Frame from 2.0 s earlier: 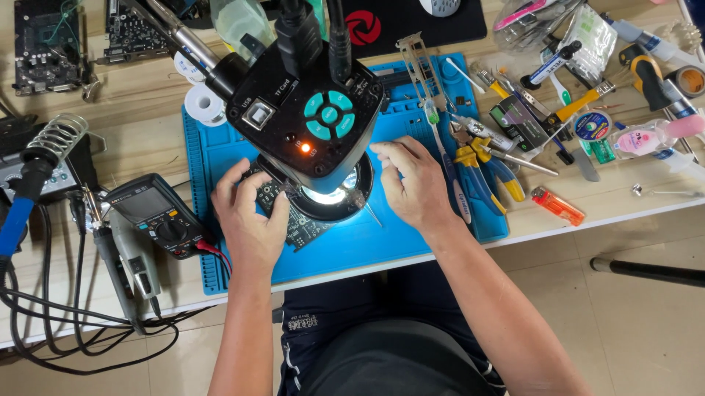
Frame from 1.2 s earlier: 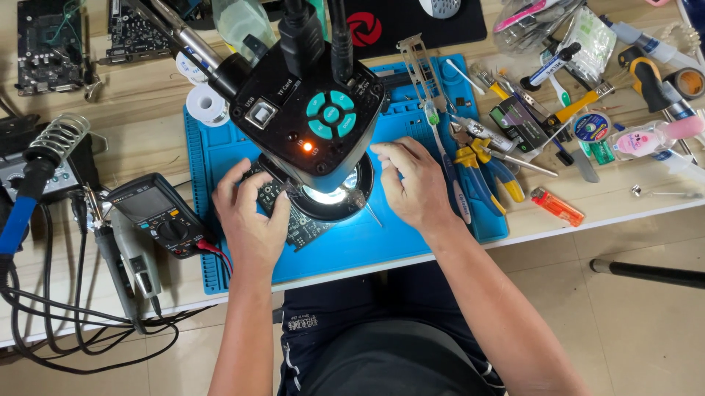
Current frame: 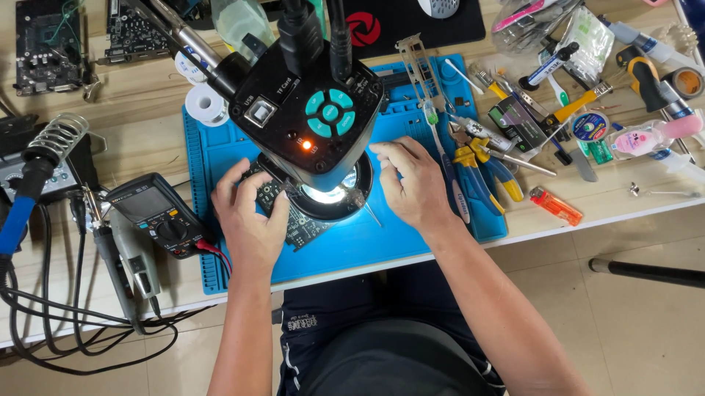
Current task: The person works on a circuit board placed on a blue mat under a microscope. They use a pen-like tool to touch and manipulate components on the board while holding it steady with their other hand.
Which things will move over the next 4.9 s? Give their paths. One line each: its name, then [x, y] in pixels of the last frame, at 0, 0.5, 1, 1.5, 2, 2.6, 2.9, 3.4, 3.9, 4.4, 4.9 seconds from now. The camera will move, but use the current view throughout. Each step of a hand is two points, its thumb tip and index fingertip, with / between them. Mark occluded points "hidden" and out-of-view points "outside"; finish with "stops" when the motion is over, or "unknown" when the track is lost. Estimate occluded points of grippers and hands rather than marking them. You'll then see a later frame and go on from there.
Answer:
right hand: [389, 159]/[371, 151] [389, 159]/[370, 151] [389, 160]/[370, 151] [389, 160]/[370, 151] [389, 159]/[370, 150] [389, 159]/[370, 150] [379, 169]/[365, 154] [368, 177]/[359, 174] [381, 166]/[382, 146] [375, 169]/[373, 144] [375, 168]/[374, 147]

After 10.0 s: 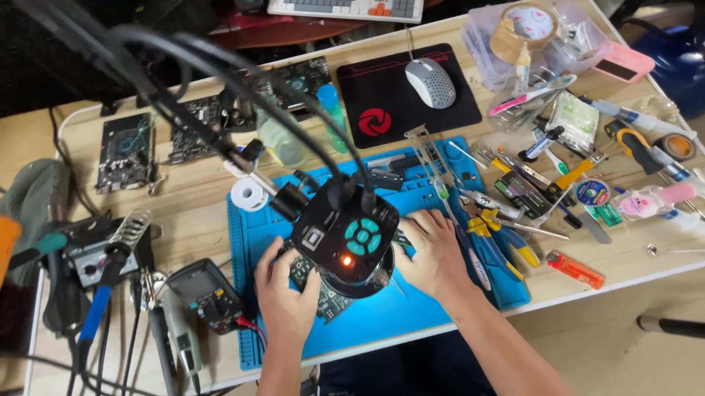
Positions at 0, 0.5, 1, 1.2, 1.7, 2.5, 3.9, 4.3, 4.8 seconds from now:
right hand: [398, 243]/[396, 227] [396, 243]/[395, 228] [399, 243]/[396, 230] [401, 244]/[396, 230] [401, 246]/[397, 231] [403, 244]/[395, 233] [399, 255]/[387, 250] [368, 258]/[365, 261] [374, 253]/[368, 251]

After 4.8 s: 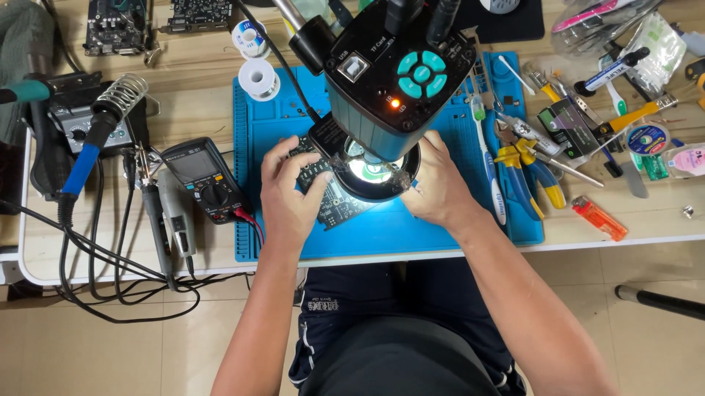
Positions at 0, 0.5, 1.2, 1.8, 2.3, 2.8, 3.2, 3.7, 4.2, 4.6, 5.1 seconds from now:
right hand: [393, 163]/[386, 160] [396, 168]/[392, 163] [409, 180]/[394, 164] [409, 182]/[394, 166] stops

